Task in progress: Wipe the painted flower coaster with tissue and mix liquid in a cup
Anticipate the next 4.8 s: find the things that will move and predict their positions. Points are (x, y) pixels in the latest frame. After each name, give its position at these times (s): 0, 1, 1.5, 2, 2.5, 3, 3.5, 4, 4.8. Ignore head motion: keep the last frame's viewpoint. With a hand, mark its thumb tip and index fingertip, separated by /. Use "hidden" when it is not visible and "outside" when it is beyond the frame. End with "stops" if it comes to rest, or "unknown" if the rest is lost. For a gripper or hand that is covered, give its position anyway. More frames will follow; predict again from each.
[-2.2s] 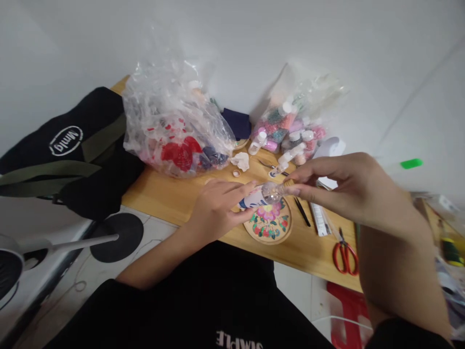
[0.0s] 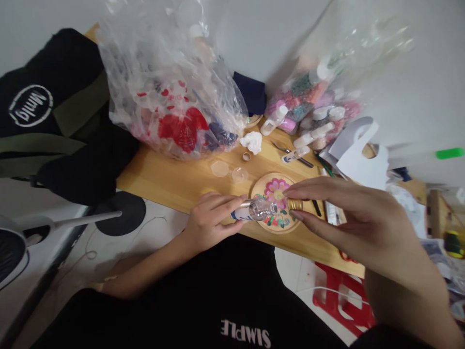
clear glass bottle with blue and white label: (251, 209) (258, 208) (254, 207) (229, 199) (228, 188) (242, 196) (245, 202) (250, 202) (261, 183)
gold bottle cap: (295, 205) (283, 208) (285, 206) hidden hidden hidden (271, 163) stops
gold bottle cap with white liner: (246, 157) (246, 157) (246, 157) (246, 157) (247, 156) (275, 188) (276, 199) (276, 199) (293, 171)
left hand: (246, 215)/(249, 201) (244, 208)/(252, 198) (247, 212)/(252, 199) (229, 209)/(226, 190) (227, 202)/(226, 185) (237, 204)/(241, 188) (239, 207)/(248, 194) (241, 208)/(252, 195) (260, 196)/(266, 177)
right hand: (294, 212)/(283, 203) (286, 214)/(276, 204) (292, 210)/(283, 201) (270, 160)/(265, 163) (247, 163)/(247, 158) (275, 195)/(260, 186) (279, 205)/(264, 199) (271, 216)/(285, 206) (293, 168)/(293, 166)

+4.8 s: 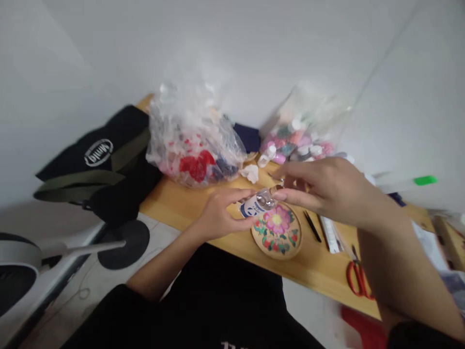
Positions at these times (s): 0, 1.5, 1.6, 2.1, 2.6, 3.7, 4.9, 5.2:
clear glass bottle with blue and white label: (256, 205) hidden (408, 180) (303, 171) hidden (283, 167) (293, 164) (293, 164)
gold bottle cap with white liner: (274, 193) (456, 101) (388, 114) (447, 34) hidden hidden (295, 154) (295, 154)
left hand: (256, 215)/(259, 199) (382, 201)/(362, 149) (340, 182)/(334, 143) (287, 174)/(285, 153) unknown
right hand: (270, 190)/(277, 190) (444, 107)/(425, 110) (382, 126)/(366, 121) (299, 147)/(298, 149) unknown

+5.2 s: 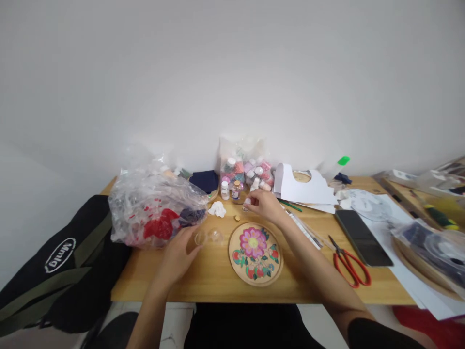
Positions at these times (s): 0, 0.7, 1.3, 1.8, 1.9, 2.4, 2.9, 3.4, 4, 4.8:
clear glass bottle with plastic stopper: (248, 204) (250, 235) (255, 236) (257, 238) (257, 239) (255, 238) (253, 238) (252, 234) (255, 237) (251, 243)
left hand: (200, 242)/(202, 227) (256, 244)/(247, 236) (264, 246)/(255, 234) (262, 245)/(254, 235) (263, 245)/(254, 235) (265, 245)/(254, 233) (264, 244)/(255, 231) (256, 239)/(247, 227) (252, 238)/(250, 229) (250, 241)/(247, 237)
right hand: (246, 205)/(246, 205) (255, 222)/(243, 218) (271, 221)/(252, 222) (278, 227)/(260, 225) (278, 227)/(260, 223) (275, 221)/(255, 214) (270, 221)/(254, 213) (269, 228)/(258, 222) (268, 238)/(268, 230) (268, 233)/(254, 227)

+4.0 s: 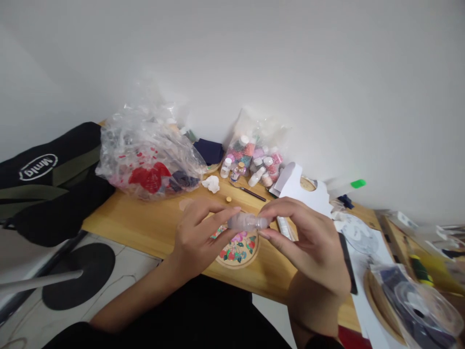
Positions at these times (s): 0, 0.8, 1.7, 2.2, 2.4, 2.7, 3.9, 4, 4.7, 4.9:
clear glass bottle with plastic stopper: (245, 222) (238, 226) (225, 217) (227, 218) (227, 220) (227, 222) (229, 227) (230, 227) (226, 227) (214, 227)
left hand: (240, 222)/(242, 212) (236, 224)/(235, 220) (223, 217)/(229, 214) (225, 221)/(226, 224) (226, 223)/(226, 222) (226, 227)/(225, 223) (227, 232)/(230, 228) (228, 232)/(231, 228) (228, 231)/(232, 228) (234, 238)/(229, 223)
right hand: (258, 228)/(262, 220) (260, 224)/(248, 212) (230, 217)/(224, 209) (230, 218)/(217, 215) (233, 220)/(219, 218) (232, 223)/(219, 219) (236, 225)/(227, 225) (235, 224)/(227, 225) (232, 228)/(218, 224) (229, 233)/(221, 211)

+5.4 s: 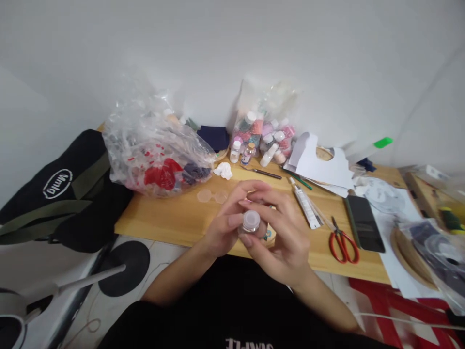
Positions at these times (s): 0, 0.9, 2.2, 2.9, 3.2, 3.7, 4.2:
clear glass bottle with plastic stopper: (251, 224) (282, 224) (305, 239) (297, 241) (296, 240) (296, 238) (293, 244)
left hand: (242, 197)/(267, 188) (278, 227)/(277, 187) (285, 225)/(281, 220) (271, 224)/(262, 226) (273, 223)/(262, 226) (277, 221)/(265, 224) (271, 227)/(260, 237)
right hand: (244, 230)/(242, 207) (272, 229)/(272, 212) (291, 241)/(286, 225) (286, 243)/(277, 226) (284, 243)/(277, 227) (284, 241)/(278, 226) (282, 247)/(274, 232)

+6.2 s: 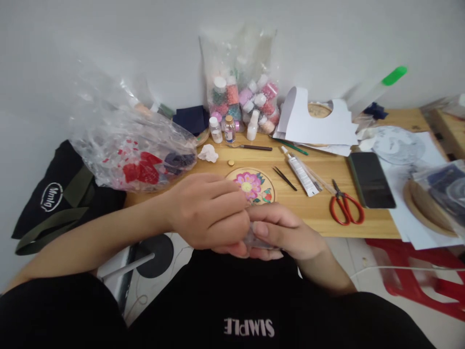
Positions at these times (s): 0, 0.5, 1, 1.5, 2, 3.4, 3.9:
clear glass bottle with plastic stopper: (256, 238) (252, 215) (256, 207) (266, 184) (273, 188) (268, 182) (238, 171)
left hand: (251, 253)/(229, 224) (243, 202)/(235, 208) (244, 182)/(238, 198) (249, 173)/(252, 175) (273, 175)/(260, 155) (291, 182)/(251, 149) (241, 171)/(246, 161)
right hand: (253, 225)/(240, 244) (235, 224)/(233, 202) (240, 208)/(242, 191) (263, 187)/(262, 172) (286, 159)/(258, 167) (282, 151)/(258, 196) (244, 168)/(245, 164)

